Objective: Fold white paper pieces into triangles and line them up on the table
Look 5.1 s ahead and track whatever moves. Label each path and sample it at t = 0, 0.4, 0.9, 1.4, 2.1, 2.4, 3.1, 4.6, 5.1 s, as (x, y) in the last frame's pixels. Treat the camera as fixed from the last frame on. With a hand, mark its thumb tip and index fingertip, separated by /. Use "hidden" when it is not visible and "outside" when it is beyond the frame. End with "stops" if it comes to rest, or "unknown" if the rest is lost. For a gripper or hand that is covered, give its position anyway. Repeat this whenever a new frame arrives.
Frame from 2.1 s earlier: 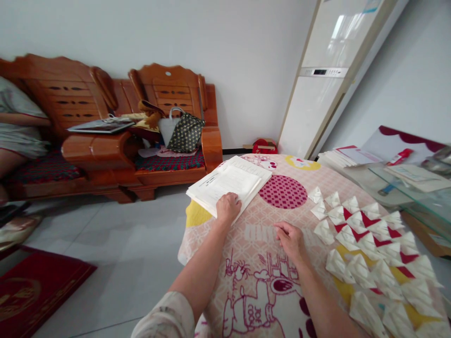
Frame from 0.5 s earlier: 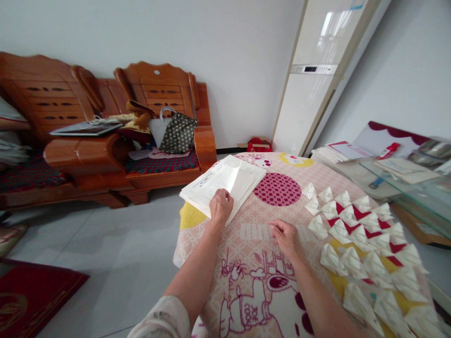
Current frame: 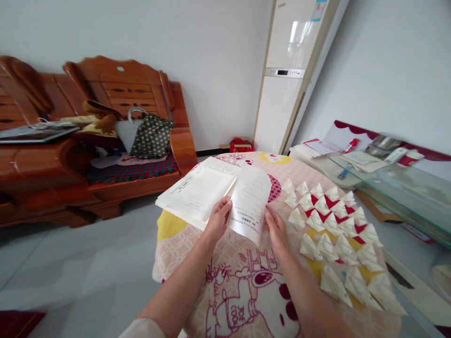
white printed paper sheet: (250, 200) (253, 217) (255, 231) (254, 218) (252, 220) (252, 223) stops
left hand: (234, 201)/(231, 206) (230, 203)/(230, 205) (240, 221)/(246, 215) (238, 222)/(235, 224) (235, 217)/(232, 224) (232, 216)/(228, 202) (230, 221)/(228, 205) stops
right hand: (266, 213)/(264, 206) (264, 220)/(264, 211) (266, 226)/(263, 221) (270, 221)/(268, 220) (272, 225)/(275, 234) (273, 222)/(276, 233) (271, 229)/(273, 236) stops

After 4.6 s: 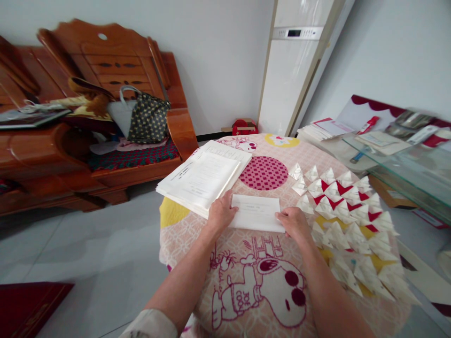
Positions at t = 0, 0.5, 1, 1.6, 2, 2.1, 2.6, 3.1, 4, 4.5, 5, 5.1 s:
left hand: (234, 207)/(230, 192) (234, 207)/(230, 191) (234, 207)/(231, 191) (234, 207)/(230, 191) (234, 206)/(242, 200) (236, 205)/(245, 206) (252, 223)/(259, 212) (253, 225)/(259, 212) (252, 225)/(259, 212) (252, 225)/(259, 211) (254, 230)/(258, 211) (252, 230)/(258, 210)
right hand: (277, 213)/(280, 224) (277, 213)/(278, 222) (277, 213)/(279, 223) (277, 213)/(280, 223) (277, 213)/(278, 221) (277, 213)/(278, 221) (276, 212)/(278, 217) (280, 209)/(281, 210) (272, 229)/(268, 231) (289, 229)/(283, 232) (259, 226)/(259, 224) (260, 226)/(259, 224)

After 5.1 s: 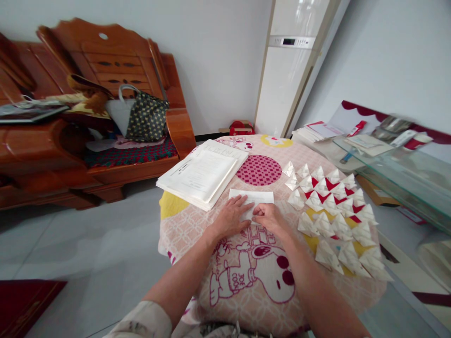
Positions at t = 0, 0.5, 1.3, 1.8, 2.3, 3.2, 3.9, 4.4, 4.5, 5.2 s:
left hand: (248, 223)/(253, 205) (231, 222)/(247, 207) (223, 220)/(241, 207) (226, 226)/(241, 209) (231, 224)/(244, 209) (238, 221)/(244, 206) (240, 214)/(245, 213) (235, 215)/(247, 206) (237, 217)/(247, 214) (243, 230)/(252, 223)
right hand: (255, 219)/(254, 217) (255, 219)/(254, 217) (257, 223)/(257, 222) (271, 225)/(269, 224) (247, 222)/(247, 219) (243, 223)/(241, 223) (263, 212)/(258, 214) (263, 213)/(257, 214) (265, 214)/(258, 214) (265, 224)/(262, 226)

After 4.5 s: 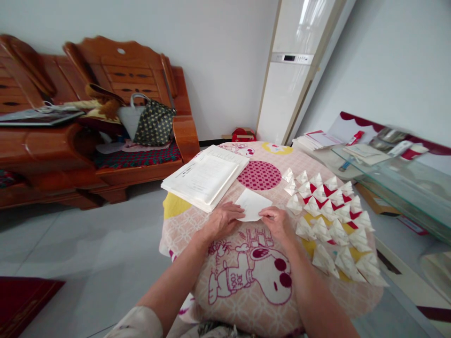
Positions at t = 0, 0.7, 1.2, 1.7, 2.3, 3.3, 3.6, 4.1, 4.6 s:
left hand: (237, 220)/(247, 217) (243, 232)/(251, 226) (239, 211)/(233, 218) (240, 207)/(238, 203) (236, 207)/(236, 196) stops
right hand: (264, 217)/(257, 217) (264, 227)/(261, 229) (266, 215)/(267, 222) (266, 212)/(263, 206) (266, 212)/(262, 209) (266, 212)/(262, 214) (267, 212)/(261, 213) (267, 212)/(263, 208) (267, 212)/(263, 208)

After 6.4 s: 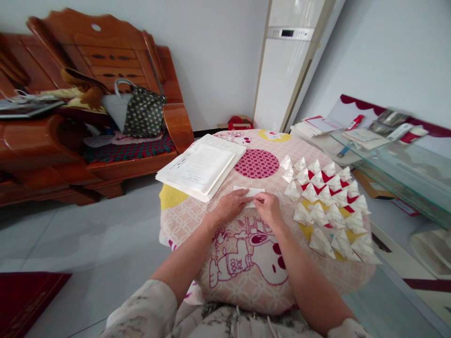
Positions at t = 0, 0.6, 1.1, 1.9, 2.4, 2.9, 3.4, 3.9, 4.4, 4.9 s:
white printed paper sheet: (251, 196) (252, 194) (254, 198) (253, 199) (249, 192) (244, 201) (245, 201) (248, 209) (250, 203) (251, 204)
left hand: (243, 203)/(255, 198) (243, 204)/(254, 200) (244, 204)/(254, 199) (227, 206)/(249, 200) (241, 194)/(239, 178) (238, 188)/(233, 192) (234, 185)/(228, 189) (227, 178)/(232, 186) (232, 187)/(242, 186) (235, 189)/(243, 186)
right hand: (258, 200)/(252, 199) (254, 205)/(249, 207) (271, 209)/(268, 210) (264, 205)/(265, 205) (265, 195)/(264, 197) (262, 196)/(261, 202) (261, 197)/(260, 200) (263, 203)/(264, 206) stops

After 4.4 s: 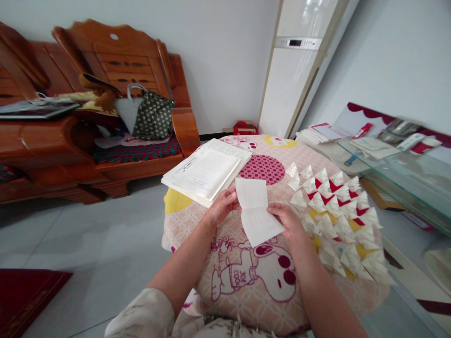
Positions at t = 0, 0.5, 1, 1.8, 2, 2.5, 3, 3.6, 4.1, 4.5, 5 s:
white printed paper sheet: (256, 211) (256, 212) (256, 212) (256, 210) (255, 210) (252, 209) (246, 214) (245, 211) (255, 206) (250, 208) (250, 212)
left hand: (238, 195)/(247, 193) (241, 197)/(249, 193) (241, 196)/(248, 193) (241, 197)/(248, 192) (242, 197)/(248, 192) (239, 194)/(241, 196) (241, 197)/(242, 197) (247, 204)/(249, 205) (235, 195)/(236, 195) (221, 187)/(214, 191) (236, 188)/(240, 182)
right hand: (267, 211)/(268, 210) (267, 211)/(268, 212) (267, 211)/(268, 211) (267, 211)/(268, 211) (267, 211)/(268, 211) (266, 210)/(268, 211) (271, 201)/(270, 203) (242, 219)/(246, 196) (276, 200)/(278, 210) (280, 204)/(278, 206) (277, 207)/(275, 211)

